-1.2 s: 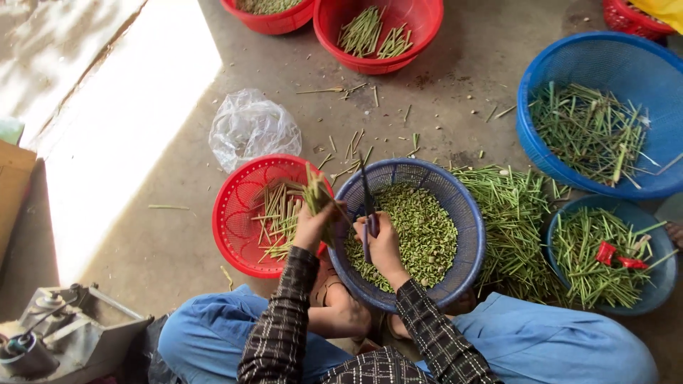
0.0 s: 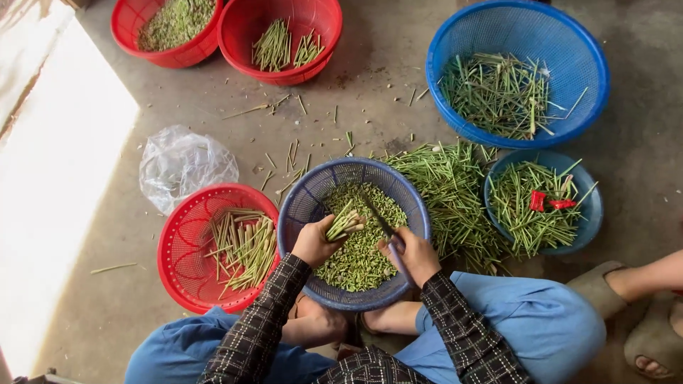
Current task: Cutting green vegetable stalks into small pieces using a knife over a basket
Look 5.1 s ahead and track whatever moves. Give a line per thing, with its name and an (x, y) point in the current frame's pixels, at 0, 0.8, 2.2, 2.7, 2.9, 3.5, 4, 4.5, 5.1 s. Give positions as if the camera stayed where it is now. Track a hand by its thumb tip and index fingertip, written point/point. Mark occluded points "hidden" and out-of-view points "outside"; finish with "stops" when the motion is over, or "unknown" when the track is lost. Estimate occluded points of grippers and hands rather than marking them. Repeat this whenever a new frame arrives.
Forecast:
scissors with purple handles: (393, 239) (395, 243) (368, 260) (357, 271) (359, 268) (362, 266) (364, 275) (364, 273) (354, 268)
bunch of green stalks: (339, 225) (334, 225) (344, 254) (314, 238) (319, 247) (325, 253) (321, 251) stops
left hand: (349, 239)/(337, 232) (339, 234)/(330, 224) (340, 263)/(339, 257) (321, 232)/(321, 231) (330, 242)/(332, 238) (342, 249)/(336, 249) (331, 247)/(333, 248) (331, 251)/(332, 250) (330, 242)/(331, 245)
right hand: (385, 245)/(390, 243) (376, 236)/(388, 239) (361, 254)/(371, 273) (354, 265)/(353, 287) (348, 258)/(349, 284) (354, 266)/(355, 283) (355, 283)/(361, 297) (354, 276)/(361, 294) (344, 260)/(346, 288)

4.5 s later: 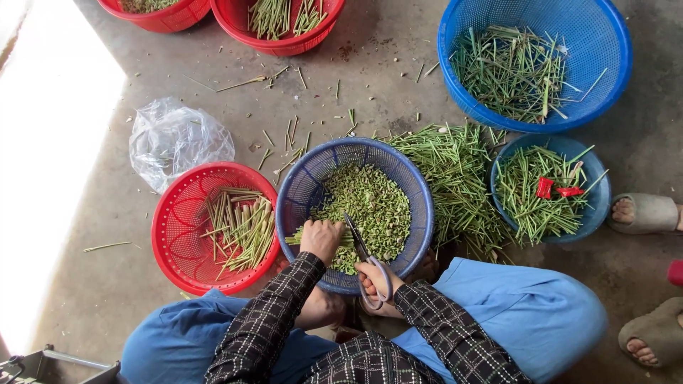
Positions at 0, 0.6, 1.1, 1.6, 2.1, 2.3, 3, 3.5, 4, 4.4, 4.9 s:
scissors with purple handles: (366, 257) (356, 254) (360, 263) (360, 265) (373, 226) (373, 228) (355, 259) (357, 259) (357, 256) (361, 257) (354, 255)
bunch of green stalks: (321, 235) (320, 234) (318, 236) (311, 231) (353, 261) (352, 264) (317, 221) (321, 229) (324, 234) (317, 224) (323, 234)
left hand: (332, 233)/(334, 232) (331, 225)/(332, 228) (329, 228)/(329, 226) (323, 225)/(324, 223) (372, 277)/(362, 231) (367, 278)/(360, 280) (317, 218)/(315, 220) (325, 223)/(325, 223) (327, 230)/(330, 227) (323, 218)/(323, 217) (331, 224)/(331, 229)
right hand: (355, 261)/(362, 278) (346, 246)/(348, 274) (352, 268)/(357, 285) (354, 275)/(357, 287) (358, 236)/(369, 236) (358, 235)/(369, 238) (353, 258)/(353, 277) (349, 266)/(351, 277) (349, 264)/(350, 278) (354, 263)/(359, 278) (345, 248)/(346, 273)

